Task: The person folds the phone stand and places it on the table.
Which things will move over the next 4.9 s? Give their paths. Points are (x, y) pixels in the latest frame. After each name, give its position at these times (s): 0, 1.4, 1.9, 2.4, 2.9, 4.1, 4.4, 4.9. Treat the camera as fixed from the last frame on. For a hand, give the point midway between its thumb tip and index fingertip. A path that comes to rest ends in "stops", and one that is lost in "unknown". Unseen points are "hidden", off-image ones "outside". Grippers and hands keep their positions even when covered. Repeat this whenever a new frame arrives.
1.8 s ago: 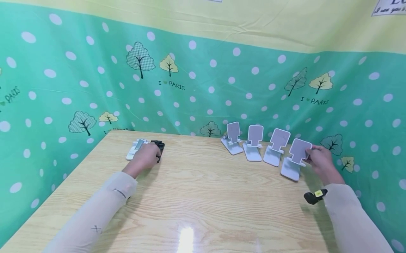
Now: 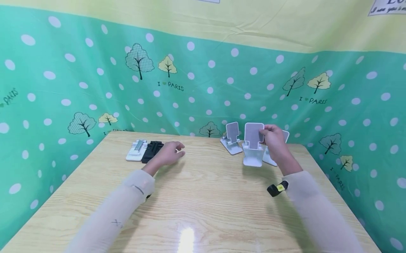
white folding phone stand: (254, 145) (223, 144) (218, 141) (216, 140) (214, 138) stops
left hand: (181, 150) (204, 150) (210, 152) (208, 150) stops
right hand: (260, 129) (229, 128) (223, 126) (222, 124) (217, 123) stops

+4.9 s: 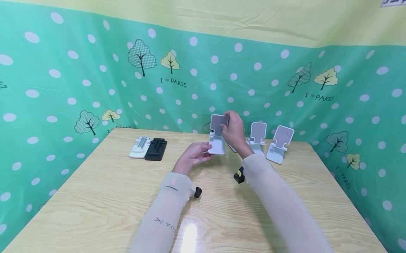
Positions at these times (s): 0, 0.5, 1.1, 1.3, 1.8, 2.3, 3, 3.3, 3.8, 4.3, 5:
white folding phone stand: (218, 135) (218, 135) (216, 137) (215, 138) (214, 137) (214, 138) (212, 139) (212, 140) (211, 140) (210, 140) (207, 140)
left hand: (210, 146) (210, 145) (208, 148) (208, 148) (206, 146) (206, 145) (205, 145) (205, 144) (204, 144) (203, 143) (201, 142)
right hand: (222, 120) (222, 120) (219, 121) (220, 122) (218, 123) (217, 125) (216, 129) (216, 130) (214, 133) (212, 136) (209, 139)

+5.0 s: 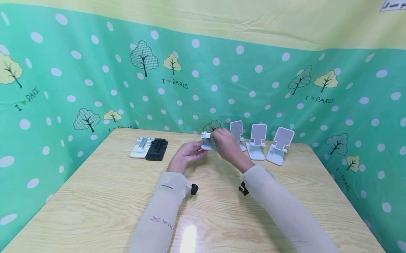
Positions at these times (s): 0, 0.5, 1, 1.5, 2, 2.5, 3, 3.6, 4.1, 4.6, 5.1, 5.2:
white folding phone stand: (208, 141) (206, 140) (206, 141) (207, 140) (207, 140) (206, 141) (207, 143) (196, 148) (190, 149) (185, 150) (179, 150) (179, 150)
left hand: (202, 142) (199, 142) (198, 142) (198, 142) (199, 140) (198, 142) (196, 144) (186, 148) (177, 150) (170, 150) (162, 146) (164, 147)
right hand: (210, 139) (208, 141) (208, 144) (208, 146) (209, 147) (209, 149) (220, 144) (244, 144) (267, 138) (288, 131) (297, 135) (298, 136)

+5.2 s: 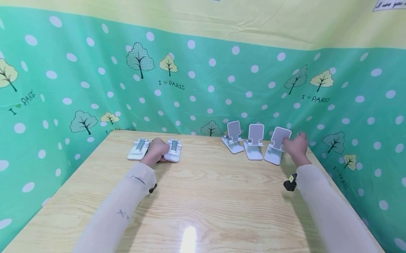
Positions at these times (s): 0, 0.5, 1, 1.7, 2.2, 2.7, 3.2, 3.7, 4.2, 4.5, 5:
white folding phone stand: (277, 145) (277, 145) (276, 146) (276, 143) (265, 139) (248, 138) (236, 138) (226, 138) (220, 138) (219, 138) (218, 136)
left hand: (161, 148) (169, 146) (183, 142) (189, 143) (192, 144) (198, 144) (204, 145) (211, 147) (214, 148) (215, 148) (213, 145)
right hand: (294, 136) (289, 136) (289, 138) (289, 131) (278, 125) (259, 124) (244, 122) (232, 122) (225, 122) (223, 122) (218, 118)

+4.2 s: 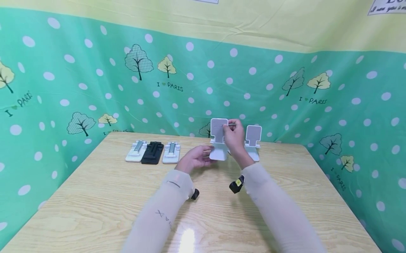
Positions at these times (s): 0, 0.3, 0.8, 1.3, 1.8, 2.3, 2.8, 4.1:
right hand: (223, 124) (221, 123) (216, 119) (213, 123) (215, 123) stops

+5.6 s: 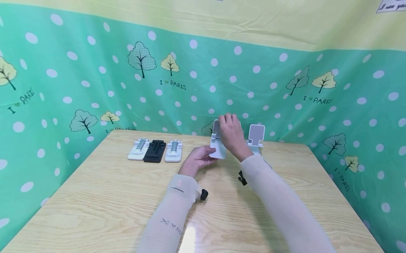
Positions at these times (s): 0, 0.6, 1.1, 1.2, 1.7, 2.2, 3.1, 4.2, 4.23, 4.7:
right hand: (221, 124) (221, 127) (222, 129) (222, 129) (217, 129) (217, 129) (216, 131) (214, 135) (214, 135) (213, 138)

